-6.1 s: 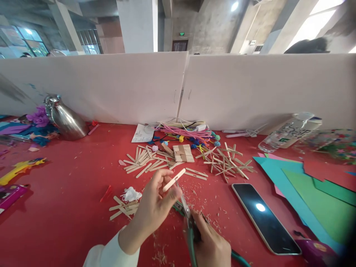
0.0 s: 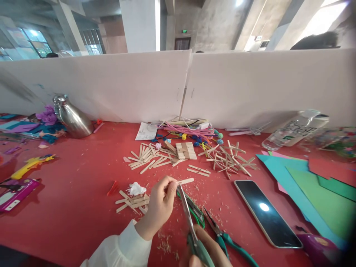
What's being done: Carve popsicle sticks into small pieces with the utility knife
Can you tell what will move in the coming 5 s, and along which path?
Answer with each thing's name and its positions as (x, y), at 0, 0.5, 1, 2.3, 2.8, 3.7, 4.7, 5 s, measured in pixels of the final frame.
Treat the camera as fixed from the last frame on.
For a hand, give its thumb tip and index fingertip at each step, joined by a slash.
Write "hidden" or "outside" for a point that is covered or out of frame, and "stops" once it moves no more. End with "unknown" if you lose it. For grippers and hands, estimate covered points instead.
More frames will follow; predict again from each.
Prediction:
green-handled scissors: hidden (222, 208) (212, 196) (222, 207) stops
wooden popsicle stick: (181, 182) (166, 171) (171, 172) (179, 185) (180, 186) (177, 185) (175, 193) (177, 196)
left hand: (175, 181)/(176, 190) (162, 169)/(162, 178) (168, 175)/(168, 181) (178, 191)/(175, 195) (179, 191)/(176, 195) (175, 189)/(171, 193) (170, 193)/(170, 198) (170, 196)/(170, 203)

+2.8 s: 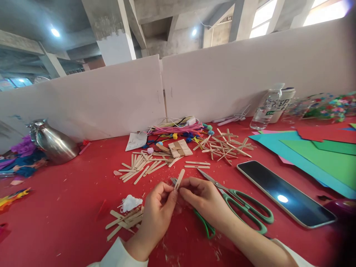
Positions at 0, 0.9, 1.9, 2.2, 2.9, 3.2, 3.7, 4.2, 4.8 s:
green utility knife: (202, 219) (197, 208) (197, 211) (198, 216) (198, 222) (198, 220) stops
wooden popsicle stick: (178, 182) (174, 184) (177, 196) (179, 199) (179, 198) stops
left hand: (178, 189)/(176, 197) (172, 188)/(170, 195) (171, 198)/(172, 205) (172, 202)/(173, 210) (173, 201)/(176, 208) stops
right hand: (180, 191)/(178, 195) (188, 199)/(186, 192) (207, 216)/(187, 194) (209, 220)/(186, 196) (213, 227)/(187, 205) (212, 229)/(187, 207) (211, 225)/(187, 202) (211, 228)/(187, 203) (204, 223)/(184, 197)

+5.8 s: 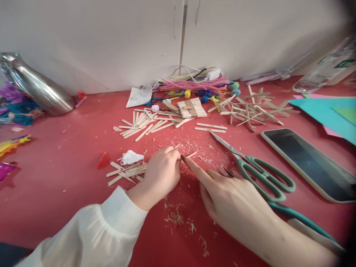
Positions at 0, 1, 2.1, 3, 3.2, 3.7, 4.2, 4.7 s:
green utility knife: (196, 176) (201, 177) (193, 169) (202, 176) (202, 177) (202, 177) (201, 178) (195, 169)
right hand: (207, 185)/(187, 159) (217, 187)/(193, 161) (221, 197)/(191, 164) (215, 183)/(194, 158) (214, 185)/(194, 159) (216, 187)/(195, 160) (215, 188)/(194, 160) (211, 185)/(191, 158)

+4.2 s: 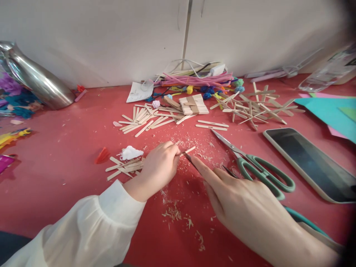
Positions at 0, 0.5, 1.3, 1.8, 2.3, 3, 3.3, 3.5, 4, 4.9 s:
green utility knife: (200, 174) (194, 166) (198, 171) (208, 169) (200, 175) (200, 174) (199, 174) (199, 175) (193, 167) (199, 173)
right hand: (214, 185)/(194, 157) (210, 182)/(190, 154) (207, 178)/(191, 155) (216, 176)/(197, 149) (211, 184)/(193, 158) (210, 183)/(193, 158) (211, 184)/(193, 159) (212, 186)/(193, 158) (205, 181)/(188, 155) (211, 181)/(194, 156)

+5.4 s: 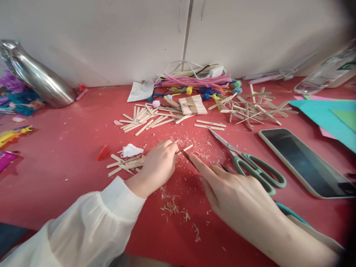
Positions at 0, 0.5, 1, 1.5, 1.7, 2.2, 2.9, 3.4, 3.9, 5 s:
right hand: (209, 181)/(192, 154) (205, 176)/(188, 152) (200, 172)/(187, 150) (204, 177)/(190, 155) (204, 178)/(190, 154) (204, 179)/(187, 153) (207, 175)/(191, 153) (207, 180)/(189, 154) (201, 171)/(187, 149) (208, 179)/(191, 155)

